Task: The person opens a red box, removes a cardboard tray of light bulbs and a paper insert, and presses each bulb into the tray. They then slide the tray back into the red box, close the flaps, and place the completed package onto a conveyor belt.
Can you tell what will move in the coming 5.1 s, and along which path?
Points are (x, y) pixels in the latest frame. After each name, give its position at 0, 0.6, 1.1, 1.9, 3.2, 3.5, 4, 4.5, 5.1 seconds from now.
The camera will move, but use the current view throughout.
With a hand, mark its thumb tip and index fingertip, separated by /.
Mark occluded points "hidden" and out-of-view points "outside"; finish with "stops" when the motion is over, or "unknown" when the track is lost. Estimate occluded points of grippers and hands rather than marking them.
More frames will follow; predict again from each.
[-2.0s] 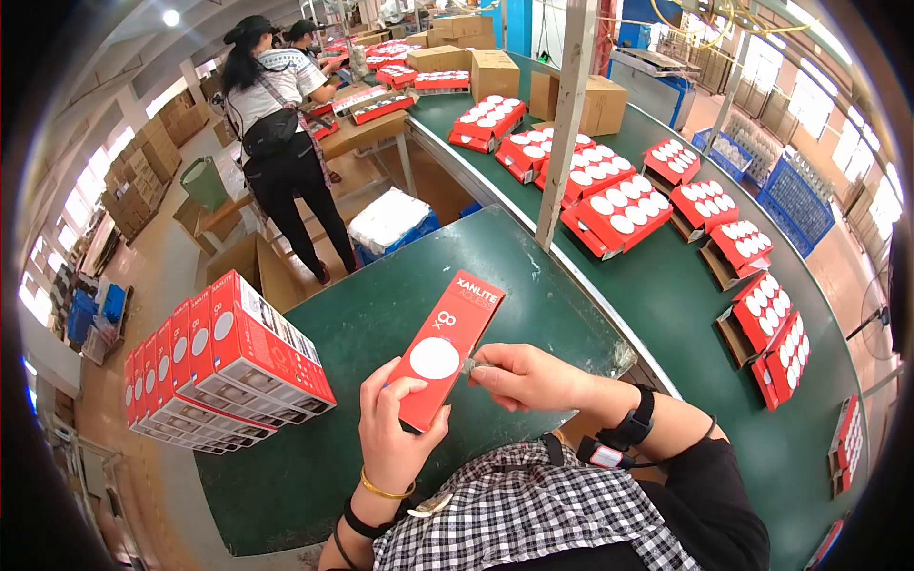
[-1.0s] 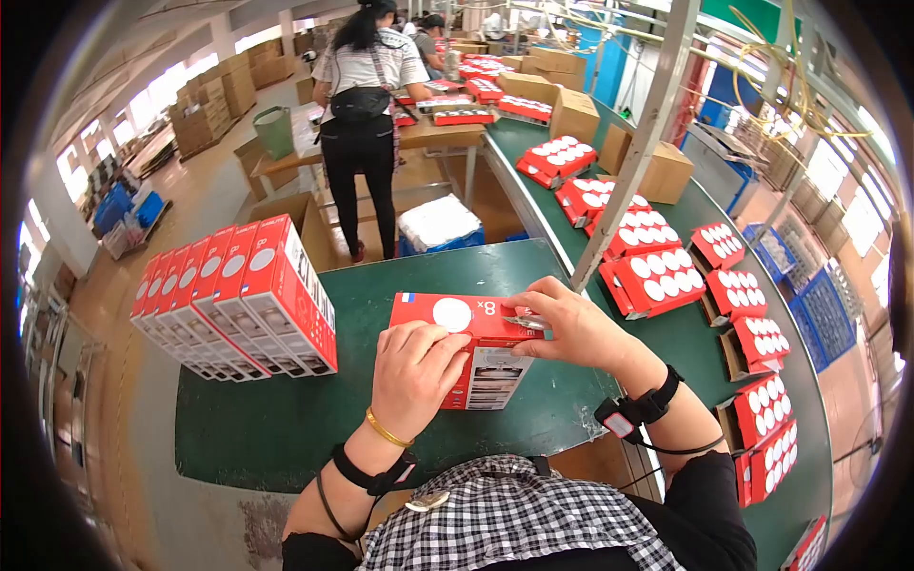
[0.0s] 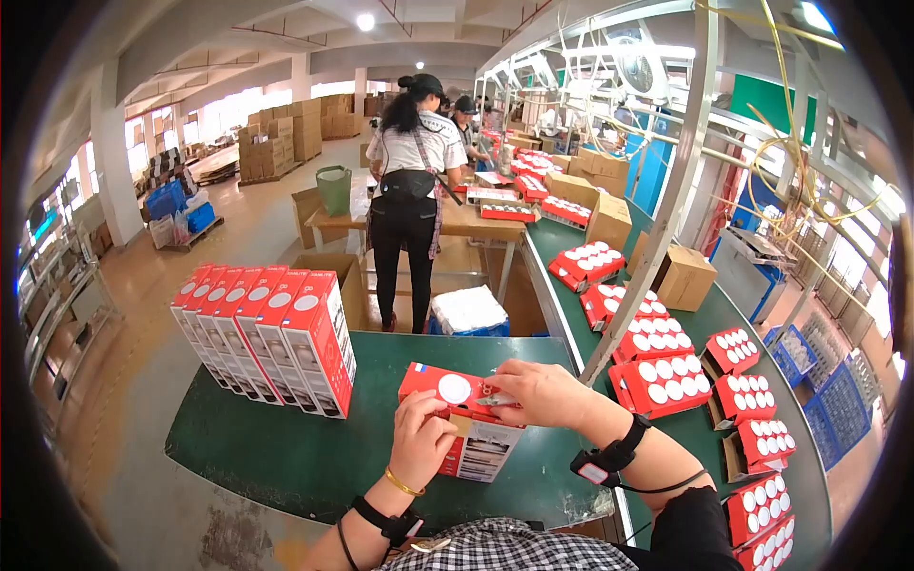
red Xanlite product box: (464, 421) (459, 420) (487, 428) (548, 438) (543, 443) (540, 444) (535, 441) (549, 451) (482, 485)
cardboard tray of eight white lights: hidden hidden hidden hidden (593, 425) (593, 425) (556, 420) (568, 463) (575, 486)
small metal tool: (496, 401) (479, 400) (535, 391) (621, 372) (565, 458) (623, 459) (543, 415) hidden hidden
left hand: (450, 430)/(447, 430) (443, 426)/(437, 426) (456, 425)/(454, 423) (494, 431)/(484, 419) (470, 385)/(479, 358) (454, 387)/(465, 381) (419, 423)/(432, 420) (474, 467)/(477, 470) (413, 453)/(417, 466)
right hand: (498, 412)/(490, 384) (484, 419)/(488, 387) (505, 374)/(506, 361) (602, 375)/(601, 364) (578, 465)/(566, 444) (617, 464)/(614, 448) (558, 422)/(557, 407) (627, 423)/(628, 416) (582, 485)/(577, 488)

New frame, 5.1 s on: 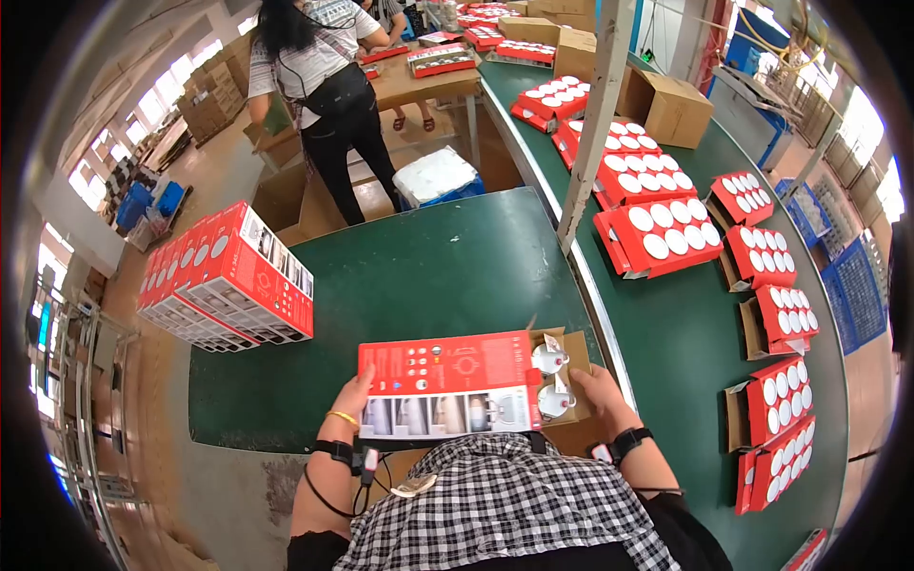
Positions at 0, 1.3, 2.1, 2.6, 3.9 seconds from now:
red Xanlite product box: (448, 385) (372, 343) stops
cardboard tray of eight white lights: (554, 378) (544, 381) (545, 381) (548, 385) (378, 365)
white paper insert: hidden (541, 376) (370, 341) (356, 349) hidden
left hand: (369, 362)/(384, 372) (315, 394)/(310, 386) (328, 362)/(327, 361) (473, 399)/(460, 399) (339, 406)/(341, 396)
right hand: (571, 370)/(567, 372) (622, 376)/(619, 373) (619, 376)/(619, 372) (626, 379)/(627, 376) (490, 321)/(506, 311)

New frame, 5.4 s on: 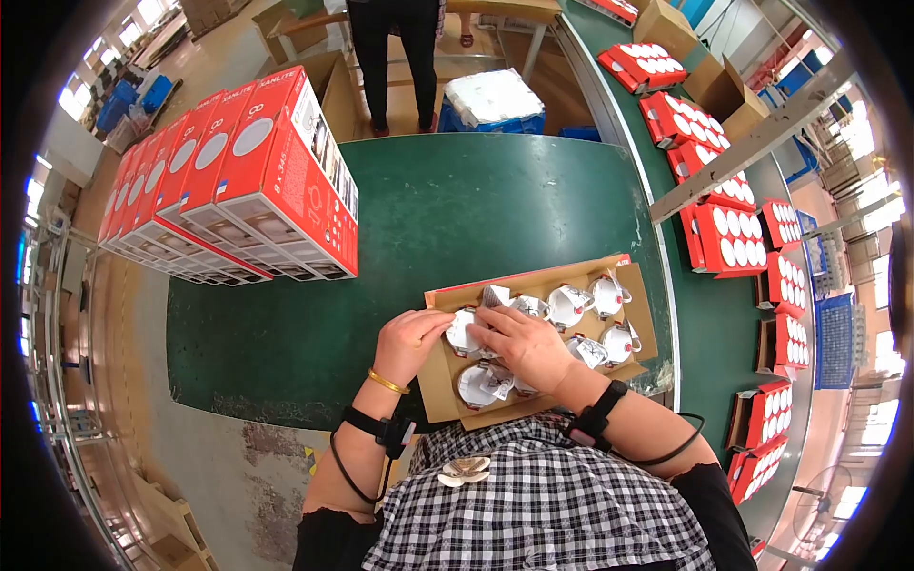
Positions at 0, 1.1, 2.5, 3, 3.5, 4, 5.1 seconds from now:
left hand: (445, 325)/(448, 317) (462, 389)/(460, 382) (501, 317)/(499, 314) (505, 318)/(505, 315) (506, 316)/(505, 312) (506, 316)/(505, 311) (523, 373)/(517, 368)
right hand: (495, 347)/(477, 329) (509, 398)/(498, 368) (543, 344)/(538, 318) (545, 342)/(537, 319) (544, 340)/(537, 320) (543, 345)/(537, 323) (547, 384)/(553, 362)

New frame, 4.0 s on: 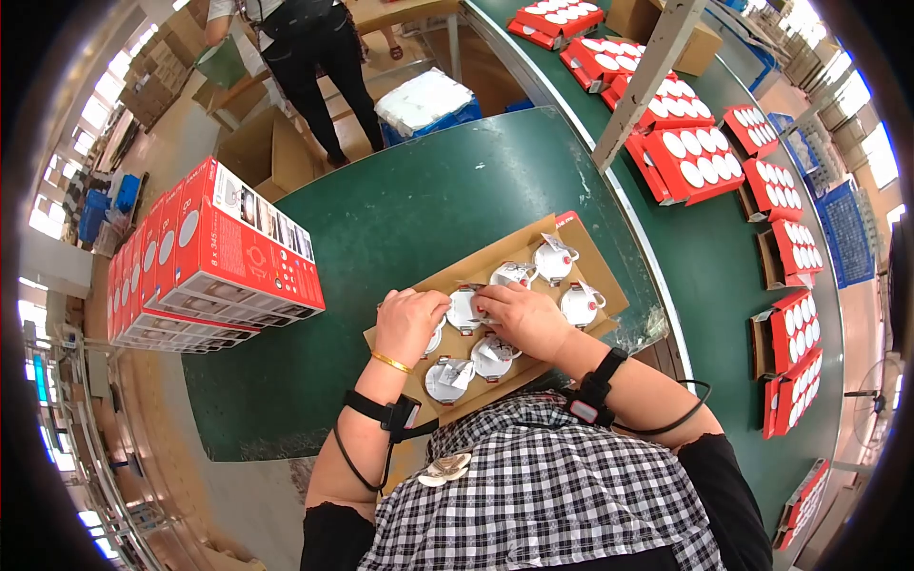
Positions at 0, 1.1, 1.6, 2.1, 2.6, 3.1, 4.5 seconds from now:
left hand: (446, 309)/(444, 305) (476, 359)/(469, 356) (473, 360)/(472, 356) (473, 360)/(471, 355) (487, 286)/(486, 281) (492, 284)/(489, 280) (522, 336)/(520, 332)
right hand: (494, 328)/(479, 307) (506, 365)/(506, 341) (505, 366)/(507, 342) (504, 366)/(505, 341) (533, 300)/(520, 277) (532, 303)/(528, 278) (558, 340)/(555, 315)

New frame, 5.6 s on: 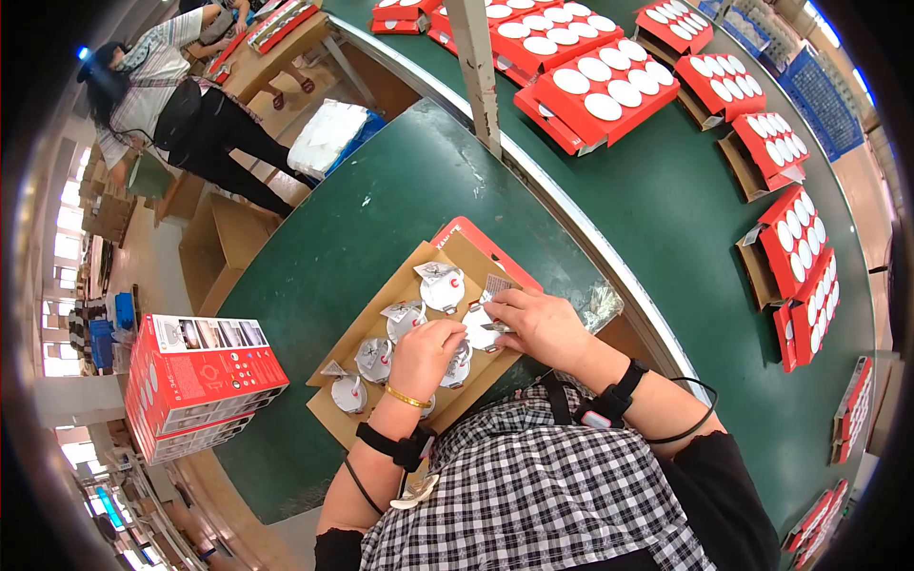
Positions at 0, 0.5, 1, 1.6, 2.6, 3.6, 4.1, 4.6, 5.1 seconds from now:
right hand: (502, 343)/(492, 309) (502, 343)/(491, 309) (503, 343)/(492, 310) (479, 309)/(458, 293) unknown

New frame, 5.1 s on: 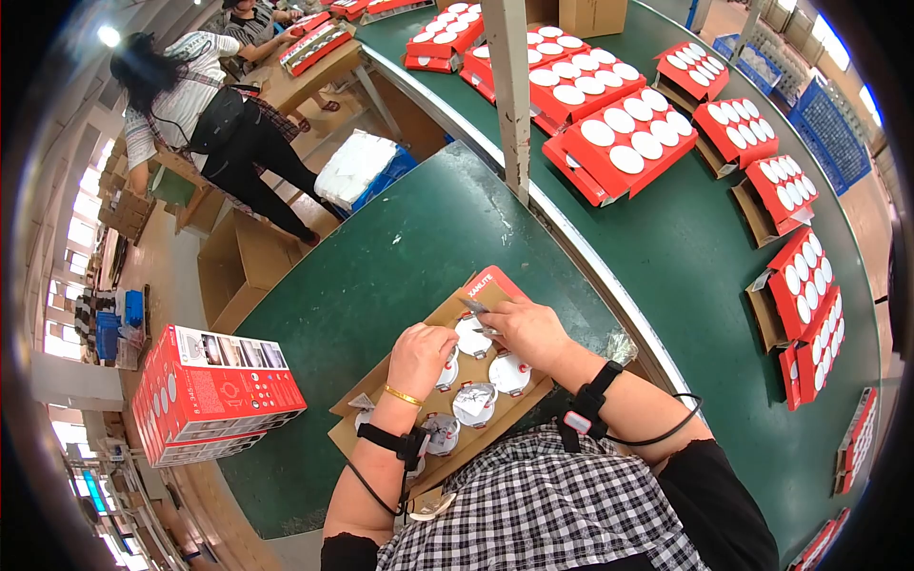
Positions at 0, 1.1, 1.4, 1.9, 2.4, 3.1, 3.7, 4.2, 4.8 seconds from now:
red Xanlite product box: (490, 283) (490, 283) (490, 283) (490, 283) (495, 304) (407, 416) (461, 397) (561, 382) (720, 335)
cardboard tray of eight white lights: (451, 383) (451, 382) (449, 385) (443, 394) (435, 396) (386, 399) (421, 386) (547, 360) (725, 303)
small metal tool: (476, 307) (473, 307) (471, 309) (562, 325) (537, 319) (481, 306) hidden hidden hidden
left hand: (453, 343)/(452, 340) (452, 343)/(452, 340) (438, 345)/(437, 334) (381, 495)/(344, 464) (411, 486)/(365, 455) (311, 455)/(308, 447) (349, 451)/(362, 436) (458, 383)/(463, 371) (689, 240)/(675, 214)
right hand: (494, 339)/(483, 320) (496, 338)/(483, 320) (498, 336)/(484, 317) (555, 337)/(542, 322) (539, 400)/(518, 345) (450, 330)/(481, 318) (511, 311)/(527, 307) (658, 376)/(655, 366) (739, 391)/(745, 382)

